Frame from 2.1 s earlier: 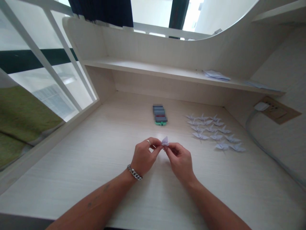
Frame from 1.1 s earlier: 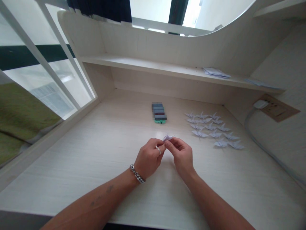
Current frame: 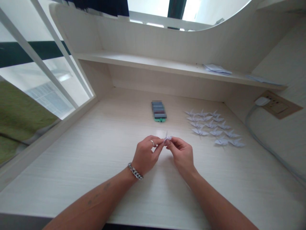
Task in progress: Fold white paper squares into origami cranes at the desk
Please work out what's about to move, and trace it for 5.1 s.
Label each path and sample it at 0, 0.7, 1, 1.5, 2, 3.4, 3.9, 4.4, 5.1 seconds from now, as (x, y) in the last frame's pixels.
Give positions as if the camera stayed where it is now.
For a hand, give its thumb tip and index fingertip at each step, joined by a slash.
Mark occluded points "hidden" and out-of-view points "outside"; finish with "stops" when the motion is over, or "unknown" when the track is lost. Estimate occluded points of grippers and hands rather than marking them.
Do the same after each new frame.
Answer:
partly folded white paper crane: (167, 139) (167, 140) (166, 140) (164, 141) (164, 142) (160, 143) (165, 139) stops
left hand: (165, 143)/(167, 143) (164, 143)/(165, 143) (163, 142)/(165, 142) (164, 143)/(163, 144) (164, 143)/(163, 145) (162, 139)/(157, 136) (165, 143)/(160, 138) stops
right hand: (166, 141)/(165, 139) (166, 141)/(165, 140) (165, 141)/(164, 141) (164, 143)/(163, 142) (164, 142)/(164, 143) (160, 146)/(161, 151) (166, 141)/(164, 144) (166, 141)/(165, 138) (166, 142)/(167, 140)

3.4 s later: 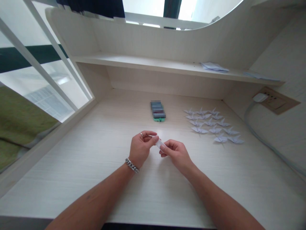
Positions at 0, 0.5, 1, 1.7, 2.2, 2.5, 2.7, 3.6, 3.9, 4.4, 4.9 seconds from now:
partly folded white paper crane: (159, 142) (165, 138) (164, 138) (164, 137) (164, 138) (166, 139) (166, 139) (164, 147) (164, 145) stops
left hand: (161, 138)/(157, 135) (165, 142)/(159, 137) (164, 143)/(160, 138) (163, 141)/(160, 138) (164, 143)/(160, 139) (164, 143)/(162, 141) (164, 145)/(162, 141) (163, 148)/(163, 148) (163, 145)/(163, 144) (164, 146)/(160, 143) (165, 146)/(159, 142)
right hand: (160, 145)/(161, 150) (166, 140)/(164, 143) (165, 141)/(164, 138) (165, 141)/(167, 139) (164, 143)/(167, 141) (164, 144)/(165, 142) (164, 144)/(166, 143) (166, 145)/(164, 145) (165, 147)/(166, 144) (164, 145)/(169, 145) (163, 144)/(169, 144)

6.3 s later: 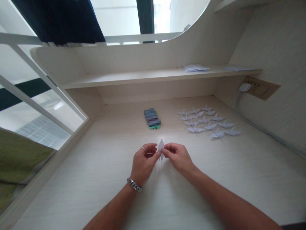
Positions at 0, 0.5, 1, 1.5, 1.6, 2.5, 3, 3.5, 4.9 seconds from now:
partly folded white paper crane: (161, 149) (162, 154) (162, 160) (161, 158) (161, 158) (162, 158) (161, 156) (161, 154) (159, 146)
left hand: (161, 152)/(158, 147) (162, 157)/(159, 154) (162, 158)/(160, 156) (162, 155)/(160, 153) (161, 155)/(160, 152) (163, 154)/(161, 150) (161, 153)/(160, 156) (160, 153)/(160, 153) (161, 150)/(160, 149)
right hand: (160, 150)/(161, 151) (162, 156)/(162, 155) (164, 153)/(161, 155) (163, 154)/(162, 153) (162, 155)/(163, 153) (162, 153)/(163, 157) (162, 154)/(164, 158) (162, 155)/(161, 156) (162, 150)/(159, 147)

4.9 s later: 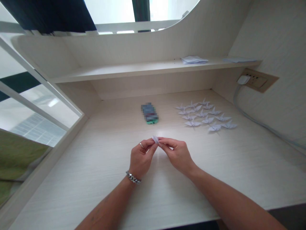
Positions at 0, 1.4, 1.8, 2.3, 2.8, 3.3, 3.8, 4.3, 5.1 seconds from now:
partly folded white paper crane: (156, 141) (156, 141) (159, 142) (159, 143) (161, 147) (157, 144) (156, 147) stops
left hand: (158, 145)/(158, 143) (158, 144)/(155, 142) (160, 146)/(158, 143) (160, 146)/(155, 141) (162, 148)/(157, 142) (158, 145)/(152, 140) (158, 145)/(156, 150) (159, 145)/(157, 149) (156, 144)/(161, 144)
right hand: (160, 145)/(156, 141) (158, 145)/(157, 143) (159, 143)/(158, 141) (159, 144)/(161, 138) (160, 145)/(162, 138) (156, 150)/(158, 150) (157, 149)/(161, 156) (158, 149)/(160, 156) (158, 148)/(158, 149)

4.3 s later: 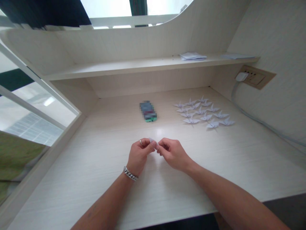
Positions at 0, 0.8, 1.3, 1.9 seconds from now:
partly folded white paper crane: (154, 144) (156, 145) (157, 147) (159, 152)
left hand: (157, 143)/(156, 147) (155, 142)/(159, 142) (159, 145)/(157, 146) (162, 149)/(159, 155)
right hand: (156, 147)/(159, 153) (156, 146)/(157, 146) (159, 144)/(157, 140) (164, 151)/(162, 153)

